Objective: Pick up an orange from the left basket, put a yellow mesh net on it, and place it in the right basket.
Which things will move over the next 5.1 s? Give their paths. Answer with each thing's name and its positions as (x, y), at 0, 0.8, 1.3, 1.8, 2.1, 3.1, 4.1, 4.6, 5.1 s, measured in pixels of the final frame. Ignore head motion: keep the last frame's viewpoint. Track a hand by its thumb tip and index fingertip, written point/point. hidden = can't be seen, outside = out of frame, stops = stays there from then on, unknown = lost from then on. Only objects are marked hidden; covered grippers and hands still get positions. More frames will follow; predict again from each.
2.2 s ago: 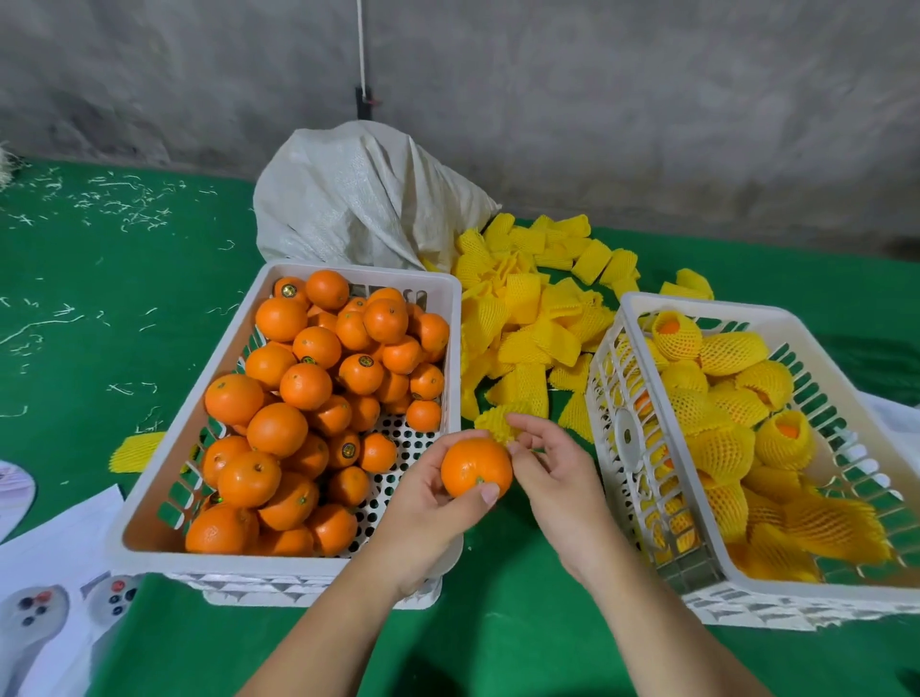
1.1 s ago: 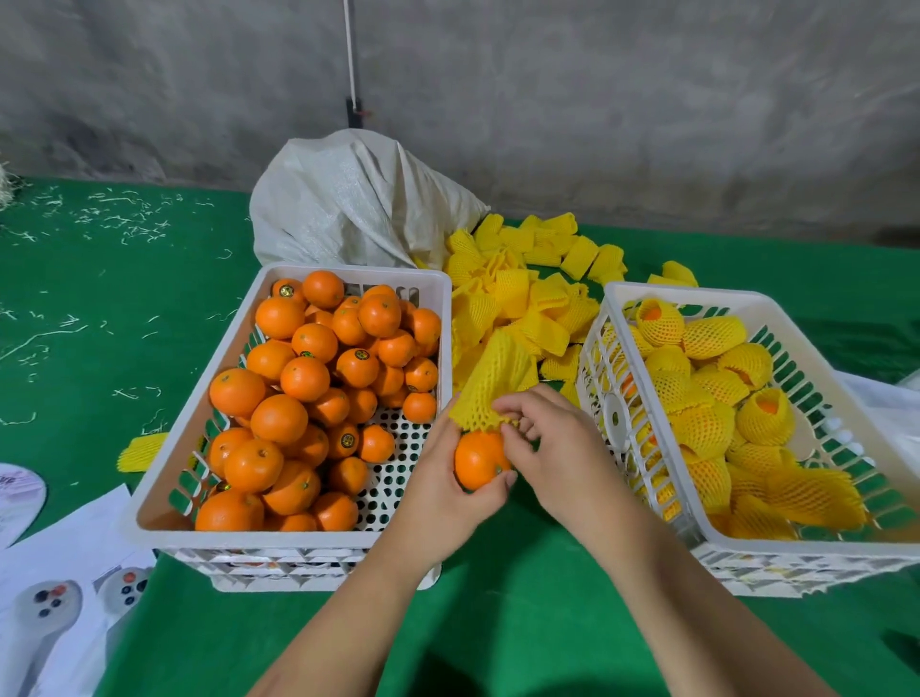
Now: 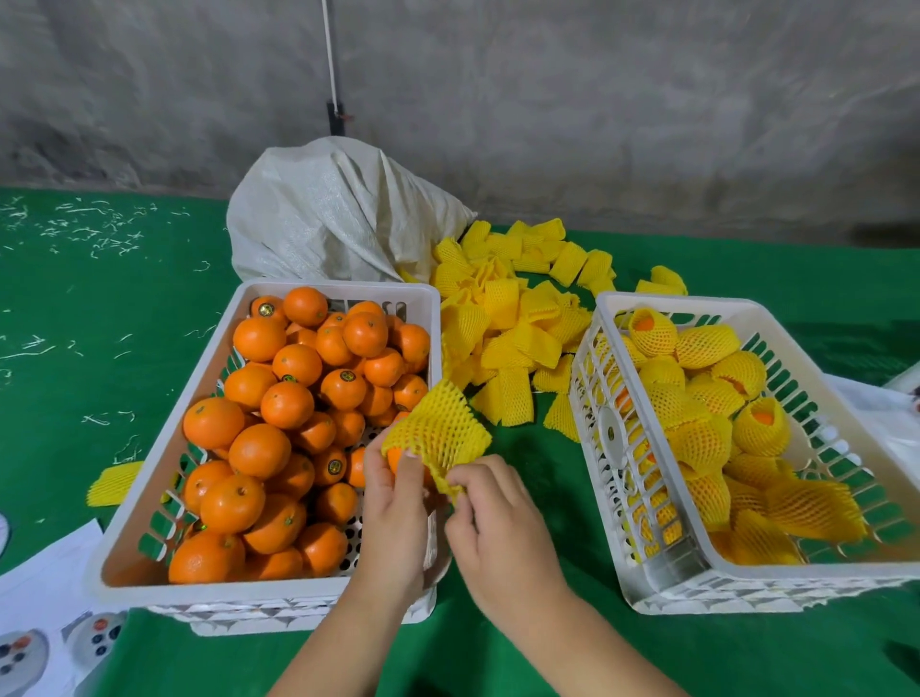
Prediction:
orange: (417, 457) (457, 462) (458, 455) (480, 475) (452, 453) (538, 440) (747, 382) stops
yellow mesh net: (438, 433) (457, 437) (468, 443) (483, 453) (453, 443) (537, 444) (747, 382) stops
orange: (361, 469) (361, 469) (361, 469) (361, 469) (361, 469) (361, 469) (361, 469) (362, 463) (381, 457)
yellow mesh net: (506, 397) (506, 397) (506, 397) (506, 397) (506, 397) (506, 397) (506, 397) (506, 397) (500, 441)
left hand: (418, 455)/(422, 431) (478, 480)/(450, 425) (475, 465)/(445, 422) (511, 487)/(459, 448) (459, 482)/(428, 443) (529, 527)/(504, 440) (416, 514)/(413, 490) (375, 491)/(378, 452) (405, 474)/(377, 441)
right hand: (460, 500)/(450, 480) (496, 454)/(492, 441) (511, 489)/(502, 493) (532, 467)/(519, 466) (483, 502)/(482, 483) (528, 432)/(536, 404) (576, 415)/(582, 369) (505, 456)/(495, 430) (513, 425)/(515, 409)

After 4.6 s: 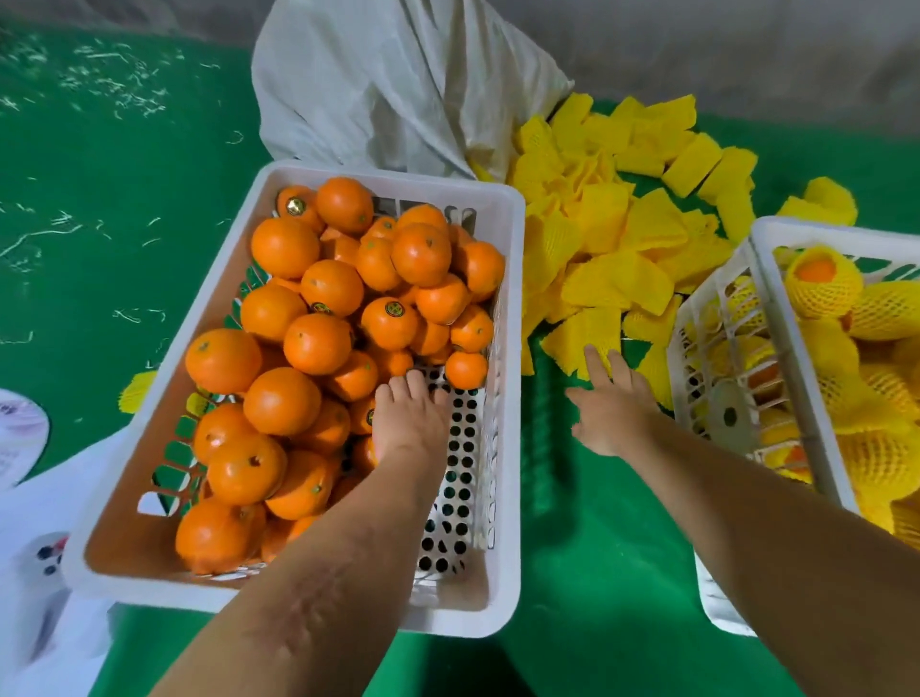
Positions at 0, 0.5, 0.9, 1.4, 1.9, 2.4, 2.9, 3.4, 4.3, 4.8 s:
orange: (407, 417) (430, 416) (490, 481) (509, 569) (477, 487) (496, 471) (496, 471) (509, 451) (528, 459) (512, 434)
yellow mesh net: (581, 341) (581, 412) (548, 463) (539, 446) (536, 438) (514, 424) (501, 420) (518, 419) (530, 437) (520, 424)
left hand: (420, 445)/(426, 400) (457, 435)/(426, 388) (511, 523)/(478, 414) (544, 642)/(533, 497) (557, 519)/(472, 440) (546, 512)/(492, 445) (515, 506)/(510, 445) (536, 541)/(512, 448) (575, 551)/(546, 467) (555, 525)/(537, 451)
right hand: (579, 422)/(569, 386) (602, 395)/(607, 374) (540, 449)/(560, 425) (534, 488)/(535, 481) (546, 490)/(543, 488) (548, 527)/(541, 512) (575, 510)/(573, 468) (577, 550)/(587, 520) (560, 569)/(563, 469) (613, 555)/(604, 497)

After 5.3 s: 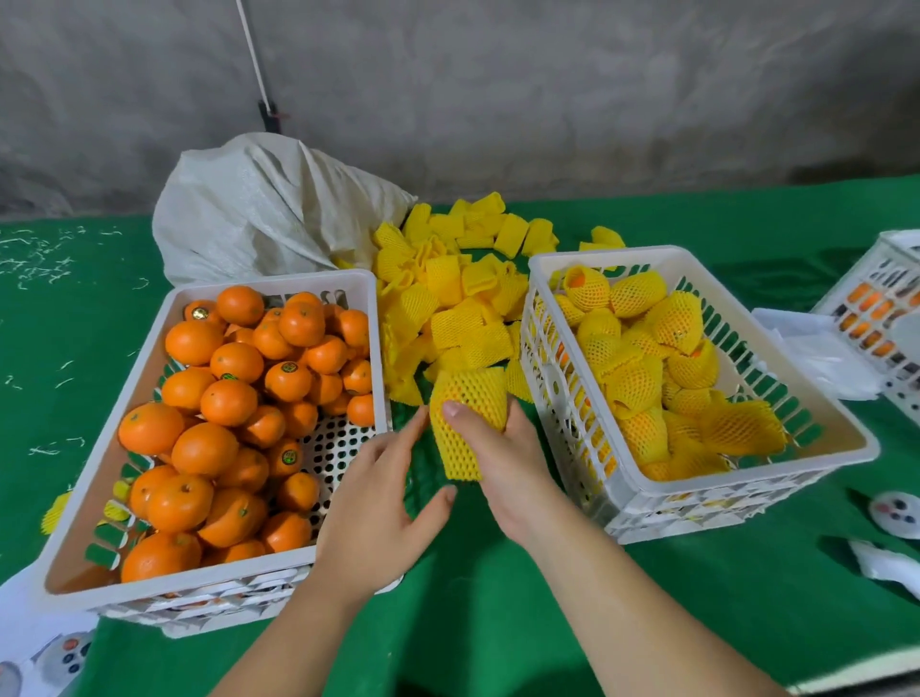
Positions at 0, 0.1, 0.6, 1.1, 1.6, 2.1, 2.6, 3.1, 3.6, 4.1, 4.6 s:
orange: (469, 412) (540, 366) (637, 303) stops
yellow mesh net: (469, 418) (538, 370) (637, 303) stops
orange: (302, 322) (302, 322) (302, 322) (304, 321) (320, 338) (309, 358) (352, 450) (354, 473) (365, 476) (348, 448) (355, 464)
yellow mesh net: (404, 387) (404, 387) (404, 387) (404, 387) (404, 387) (408, 374) (371, 386) (398, 426) (401, 428) (374, 408) (363, 395)
left hand: (448, 484)/(418, 404) (447, 477)/(421, 410) (430, 444)/(412, 402) (329, 331)/(294, 288) (348, 336)/(321, 313) (311, 325)/(309, 333) (347, 418)/(352, 401) (347, 440)/(343, 421) (376, 459)/(374, 422) (358, 443)/(345, 420) (327, 432)/(350, 405)
right hand: (444, 399)/(468, 376) (509, 345)/(551, 335) (466, 395)/(492, 332) (421, 375)/(415, 351) (391, 363)/(391, 339) (398, 340)/(390, 336) (379, 410)/(369, 415) (405, 438)/(417, 448) (420, 421)/(423, 412) (390, 472)/(378, 453) (355, 429)/(383, 419)

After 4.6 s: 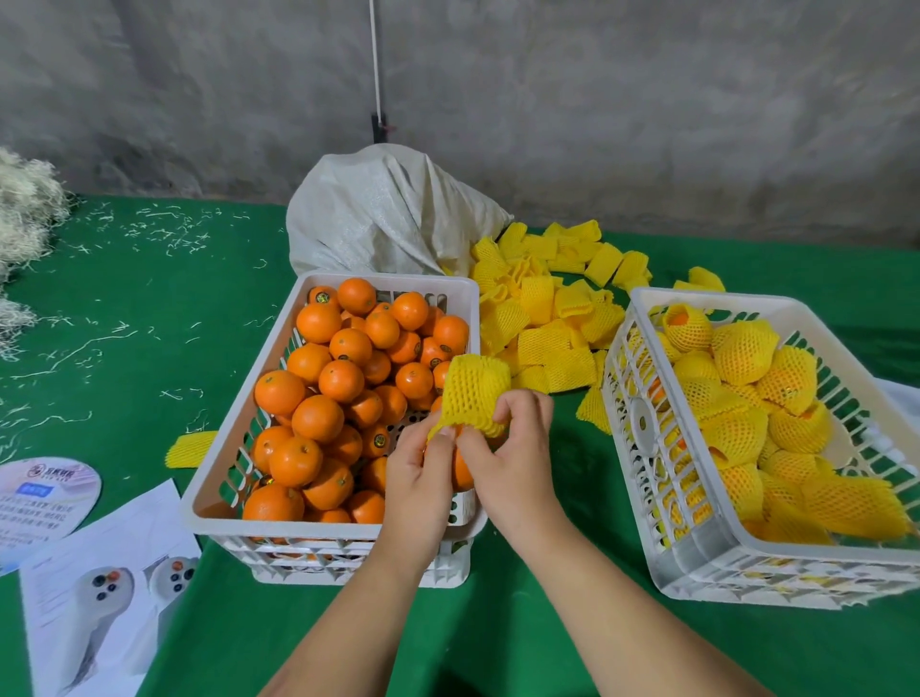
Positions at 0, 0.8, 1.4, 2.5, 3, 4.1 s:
orange: (463, 457) (456, 432) (462, 422) (510, 426) (749, 395) (725, 422)
yellow mesh net: (473, 395) (474, 385) (467, 410) (504, 428) (747, 393) (730, 436)
left hand: (442, 423)/(464, 402) (481, 448)/(445, 393) (471, 439)/(457, 401) (498, 467)/(490, 408) (501, 458)/(496, 430) (398, 436)/(388, 370)
right hand: (467, 425)/(495, 420) (492, 411)/(484, 406) (484, 456)/(488, 428) (476, 434)/(507, 405) (702, 389)/(803, 382) (490, 457)/(489, 423)

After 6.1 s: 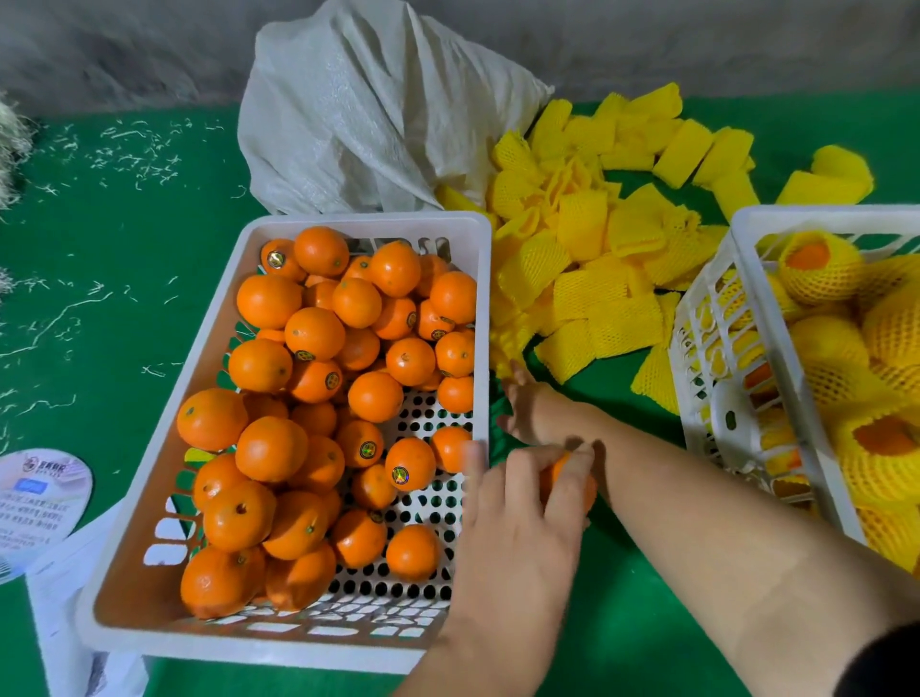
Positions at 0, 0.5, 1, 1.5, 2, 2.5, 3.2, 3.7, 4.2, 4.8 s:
orange: hidden hidden (540, 408) (553, 396) (523, 480) (512, 530) (528, 596) (490, 560) (483, 542) (492, 627)
yellow mesh net: (566, 351) (566, 351) (566, 351) (567, 350) (584, 455) (568, 490) (576, 486) (519, 503) (525, 507) (528, 549)

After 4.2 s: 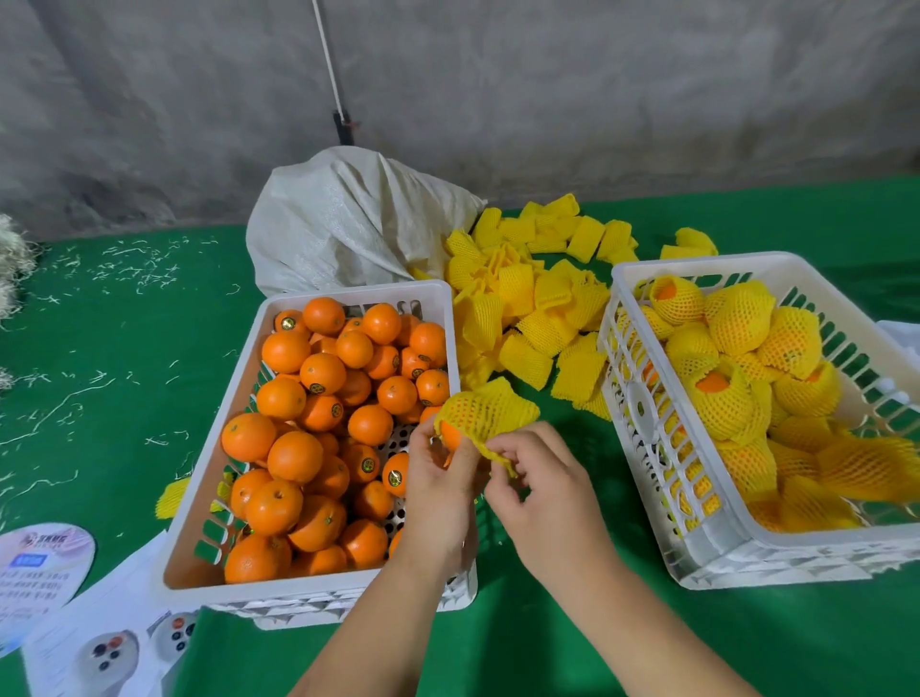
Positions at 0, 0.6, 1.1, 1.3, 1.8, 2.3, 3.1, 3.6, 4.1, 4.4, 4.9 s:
orange: (464, 428) (473, 449) (469, 441) (476, 434) (551, 435) (798, 421) stops
yellow mesh net: (487, 414) (490, 424) (482, 424) (481, 428) (548, 430) (798, 422) stops
orange: (398, 474) (398, 474) (398, 474) (398, 474) (398, 474) (398, 474) (404, 474) (407, 412) (499, 437) (509, 470) (492, 460)
yellow mesh net: (579, 369) (579, 369) (579, 369) (579, 369) (579, 369) (579, 369) (579, 369) (572, 364) (499, 403) (504, 419) (518, 407)
left hand: (478, 430)/(463, 410) (490, 452)/(470, 420) (484, 452)/(468, 411) (487, 459)/(456, 419) (514, 480)/(484, 415) (521, 471)/(502, 425) (407, 486)/(413, 432) (430, 420)/(398, 390) (523, 458)/(486, 401) (517, 496)/(505, 427) (508, 470)/(500, 441)
right hand: (496, 465)/(491, 445) (520, 468)/(511, 447) (503, 463)/(499, 442) (505, 473)/(502, 455) (501, 464)/(532, 414) (784, 417)/(826, 451) (574, 424)/(577, 398) (572, 384)/(573, 380) (517, 431)/(521, 416) (525, 460)/(522, 415) (526, 431)/(524, 431)

